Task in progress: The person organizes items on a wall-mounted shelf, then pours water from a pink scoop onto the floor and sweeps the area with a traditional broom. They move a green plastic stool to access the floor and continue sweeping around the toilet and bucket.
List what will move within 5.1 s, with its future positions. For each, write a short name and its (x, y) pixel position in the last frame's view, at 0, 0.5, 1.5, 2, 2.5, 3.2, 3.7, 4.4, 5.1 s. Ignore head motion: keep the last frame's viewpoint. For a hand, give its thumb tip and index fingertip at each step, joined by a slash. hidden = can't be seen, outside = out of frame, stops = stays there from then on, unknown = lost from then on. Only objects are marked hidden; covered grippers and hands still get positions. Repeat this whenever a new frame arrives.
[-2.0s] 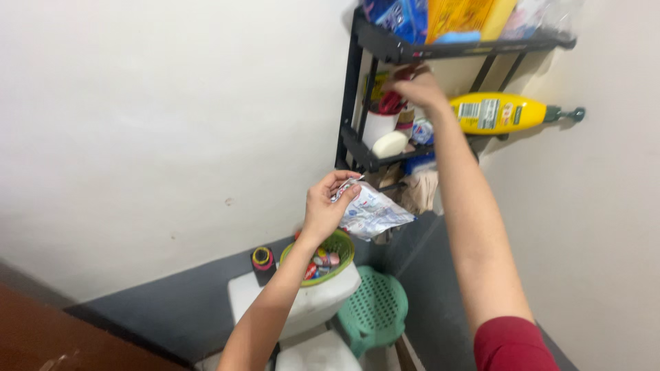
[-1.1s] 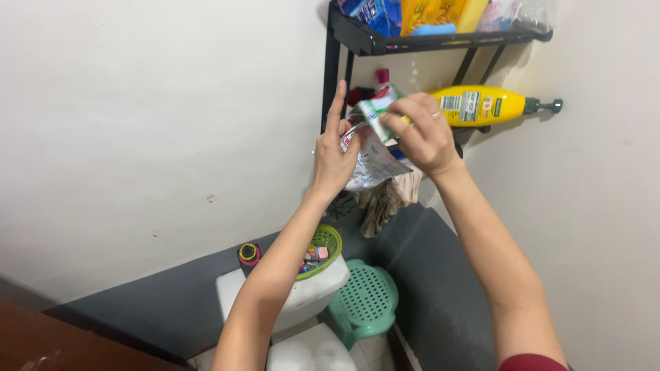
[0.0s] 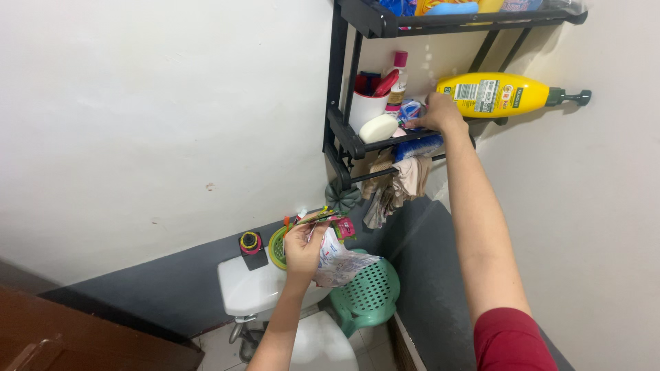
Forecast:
white printed plastic pouch: (340, 262) (342, 262) (355, 257) (354, 267) (355, 275) (360, 275) (355, 261) (353, 255) (324, 271)
pink and green sachet strip with yellow tag: (332, 223) (336, 225) (363, 216) (355, 217) (355, 224) (360, 221) (352, 206) (350, 207) (319, 217)
blue and white sachets: (410, 112) (416, 107) (399, 158) (376, 215) (379, 224) (385, 224) (380, 207) (375, 215) (346, 217)
white and yellow Pantene sachet: hidden (401, 117) (401, 117) (401, 117) hidden hidden (414, 90) (367, 175) (333, 199)
left hand: (326, 223)/(326, 213) (328, 225)/(329, 219) (355, 221)/(357, 213) (351, 223)/(345, 230) (353, 229)/(348, 240) (358, 228)/(355, 232) (350, 212)/(349, 221) (347, 212)/(347, 208) (317, 223)/(319, 216)
right hand: (410, 128)/(427, 112) (419, 105)/(429, 99) (399, 163)/(408, 142) (424, 108)/(428, 106) (398, 129)/(407, 115) (392, 129)/(394, 116) (436, 100)/(433, 95) (368, 193)/(364, 186) outside

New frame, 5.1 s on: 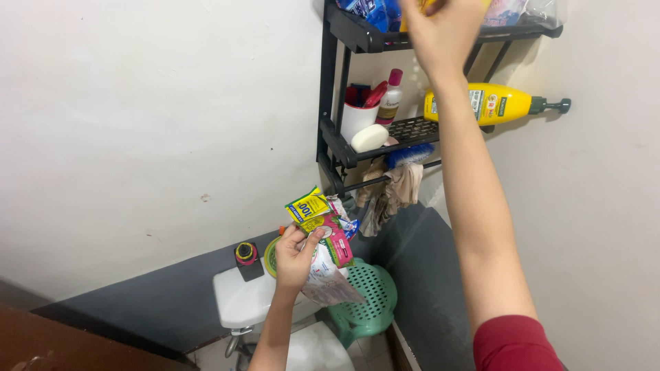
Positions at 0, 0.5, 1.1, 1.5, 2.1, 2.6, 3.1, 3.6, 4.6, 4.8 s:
white printed plastic pouch: (328, 281) (324, 278) (331, 278) (332, 280) (328, 283) (330, 282) (320, 282) (210, 302) (152, 326) (151, 323)
pink and green sachet strip with yellow tag: (322, 226) (320, 225) (327, 223) (322, 225) (317, 227) (320, 226) (313, 226) (178, 258) (149, 285) (150, 283)
blue and white sachets: (349, 227) (347, 226) (357, 226) (351, 225) (347, 228) (349, 229) (343, 228) (216, 245) (174, 280) (176, 278)
white and yellow Pantene sachet: (336, 207) (337, 205) (343, 203) (337, 202) (332, 204) (334, 205) (329, 205) (189, 231) (154, 263) (154, 261)
white oval soap bar: (369, 138) (369, 138) (369, 138) (356, 123) (416, 92) (400, 110) (420, 113) stops
pink and black sachets: hidden hidden hidden hidden hidden hidden hidden hidden (280, 220) (294, 220)
left hand: (320, 232)/(322, 225) (318, 230)/(321, 224) (325, 229)/(329, 224) (321, 231)/(325, 225) (317, 234)/(321, 226) (319, 233)/(323, 226) (310, 233)/(313, 226) (186, 264)/(185, 260) (146, 291)/(150, 286) (147, 287)/(151, 282)

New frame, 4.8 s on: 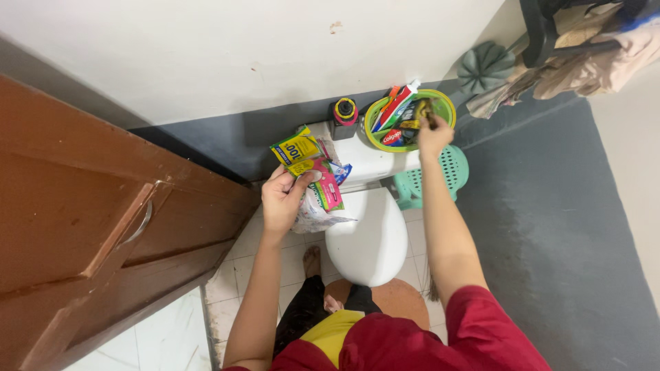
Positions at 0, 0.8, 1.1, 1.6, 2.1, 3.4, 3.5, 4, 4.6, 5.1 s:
white printed plastic pouch: (318, 214) (362, 207) (385, 207) (426, 207) (466, 213) (479, 200) (467, 200) (414, 253) (254, 357) outside
pink and green sachet strip with yellow tag: (312, 171) (379, 159) (400, 171) (447, 181) (478, 185) (486, 174) (476, 174) (431, 228) (247, 315) outside
blue and white sachets: (341, 172) (393, 199) (421, 199) (467, 198) (501, 200) (507, 181) (495, 182) (451, 242) (282, 333) outside
white and yellow Pantene sachet: (324, 149) (401, 171) (420, 181) hidden hidden hidden hidden hidden hidden hidden
pink and black sachets: (421, 115) (398, 140) (420, 150) (454, 140) (482, 143) (483, 133) (471, 133) (439, 189) (236, 280) (78, 351)
bunch of beige and grey rags: (577, 70) (577, 70) (577, 70) (577, 70) (576, 97) (505, 145) (502, 168) (390, 187) (293, 296) (174, 349)
left hand: (311, 175)/(311, 169) (380, 170)/(376, 161) (401, 176)/(376, 148) (442, 173)/(439, 163) (472, 175)/(474, 163) (477, 164)/(477, 152) (468, 165)/(467, 154) (428, 220)/(423, 210) (240, 320)/(227, 305) outside
right hand: (421, 118)/(427, 115) (397, 175)/(392, 163) (406, 183)/(413, 170) (583, 99)/(608, 94) (589, 138)/(596, 133) (542, 134)/(536, 133) (539, 147)/(534, 146) (462, 193)/(449, 188) (245, 316)/(236, 299) outside/(90, 361)

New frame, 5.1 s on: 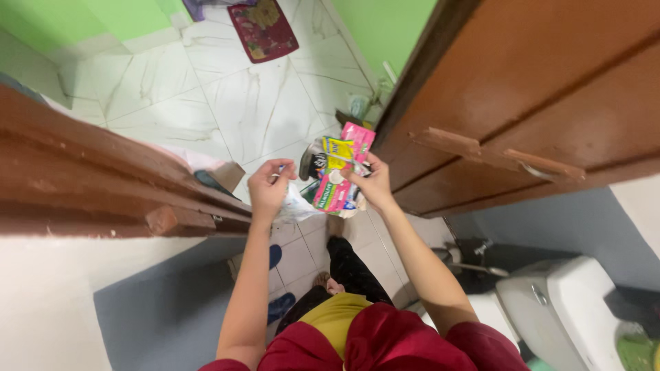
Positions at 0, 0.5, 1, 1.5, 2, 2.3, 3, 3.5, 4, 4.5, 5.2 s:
white printed plastic pouch: (296, 207) (277, 124) (298, 91) (322, 133) (378, 198) (448, 258) outside outside outside outside outside
pink and green sachet strip with yellow tag: (334, 175) (305, 116) (375, 62) hidden hidden hidden hidden hidden hidden hidden hidden
blue and white sachets: (349, 206) (306, 141) (359, 72) hidden hidden hidden hidden hidden hidden hidden hidden
pink and black sachets: (356, 143) (326, 97) (396, 66) hidden hidden hidden hidden hidden hidden hidden hidden
bunch of beige and grey rags: (354, 210) (320, 144) (356, 89) hidden hidden hidden hidden hidden hidden hidden hidden
left hand: (293, 167)/(292, 162) (271, 91)/(269, 91) (292, 60)/(290, 61) (344, 99)/(347, 98) (417, 186)/(420, 185) (491, 227)/(491, 229) (649, 358)/outside outside outside outside outside
right hand: (343, 173)/(348, 156) (314, 114)/(318, 105) (375, 71)/(389, 85) (315, 158)/(315, 150) (370, 193)/(375, 186) (426, 249)/(430, 236) (582, 351)/(590, 346) outside outside outside outside

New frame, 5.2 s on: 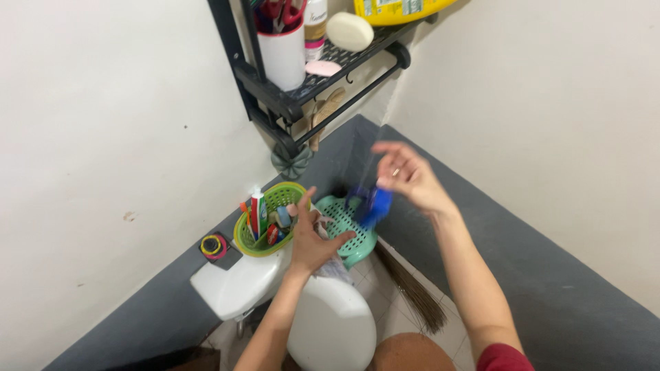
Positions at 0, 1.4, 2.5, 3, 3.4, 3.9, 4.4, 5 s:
white printed plastic pouch: (334, 266) (375, 187) (403, 171) (419, 172) (402, 187) (409, 188) (407, 194) (405, 203)
blue scrub brush: (371, 205) (422, 168) (419, 139) (434, 138) (415, 149) (424, 153) (418, 156) (417, 164)
clear plastic bag with small items: hidden hidden (436, 114) (453, 112) (428, 126) (438, 129) (430, 134) (429, 141)
yellow pump bottle: (404, 8) (404, 8) outside hidden hidden hidden hidden hidden
left hand: (350, 234)/(322, 198) (411, 172)/(410, 159) (412, 123)/(409, 112) (426, 120)/(423, 114) (398, 139)/(400, 128) (412, 139)/(408, 133) (409, 143)/(401, 140) (406, 150)/(399, 146)

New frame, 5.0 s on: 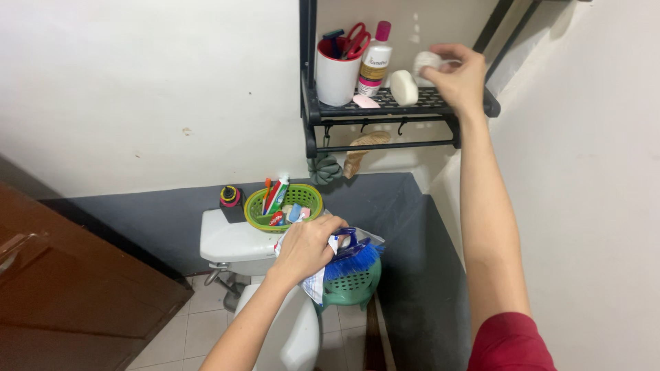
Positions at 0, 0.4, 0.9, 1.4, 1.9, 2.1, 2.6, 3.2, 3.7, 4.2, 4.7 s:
white printed plastic pouch: (313, 280) (309, 285) (308, 282) (308, 281) (308, 270) (310, 265) (269, 286) (264, 289) (266, 289) (268, 291) (288, 295)
white oval soap bar: (403, 88) (403, 88) (407, 76) (401, 82) (402, 105) stops
blue scrub brush: (354, 255) (347, 258) (346, 255) (342, 250) (340, 244) (342, 238) (290, 254) (286, 258) (291, 251) (294, 253) (317, 256)
clear plastic bag with small items: (371, 240) (366, 241) (365, 240) (360, 235) (355, 228) (366, 233) (406, 209) (393, 200) (459, 144) (476, 130) (469, 136)
small greyish soap piece: (427, 68) (337, 94) (336, 109) stops
left hand: (345, 236)/(342, 229) (339, 239)/(338, 231) (336, 239)/(334, 230) (333, 234)/(332, 226) (331, 222)/(333, 211) (330, 214)/(339, 199) (274, 234)/(280, 215) (268, 242)/(276, 225) (278, 242)/(280, 233) (280, 245)/(283, 236) (304, 250)/(302, 245)
right hand: (421, 74)/(428, 57) (348, 97)/(340, 84) (400, 79)/(426, 50) (392, 85)/(411, 72) (368, 248)/(357, 218) (369, 224)/(362, 219) (414, 216)/(411, 216) (407, 204)/(401, 205) (465, 159)/(460, 160) (457, 127)/(458, 127) (442, 130)/(447, 128)

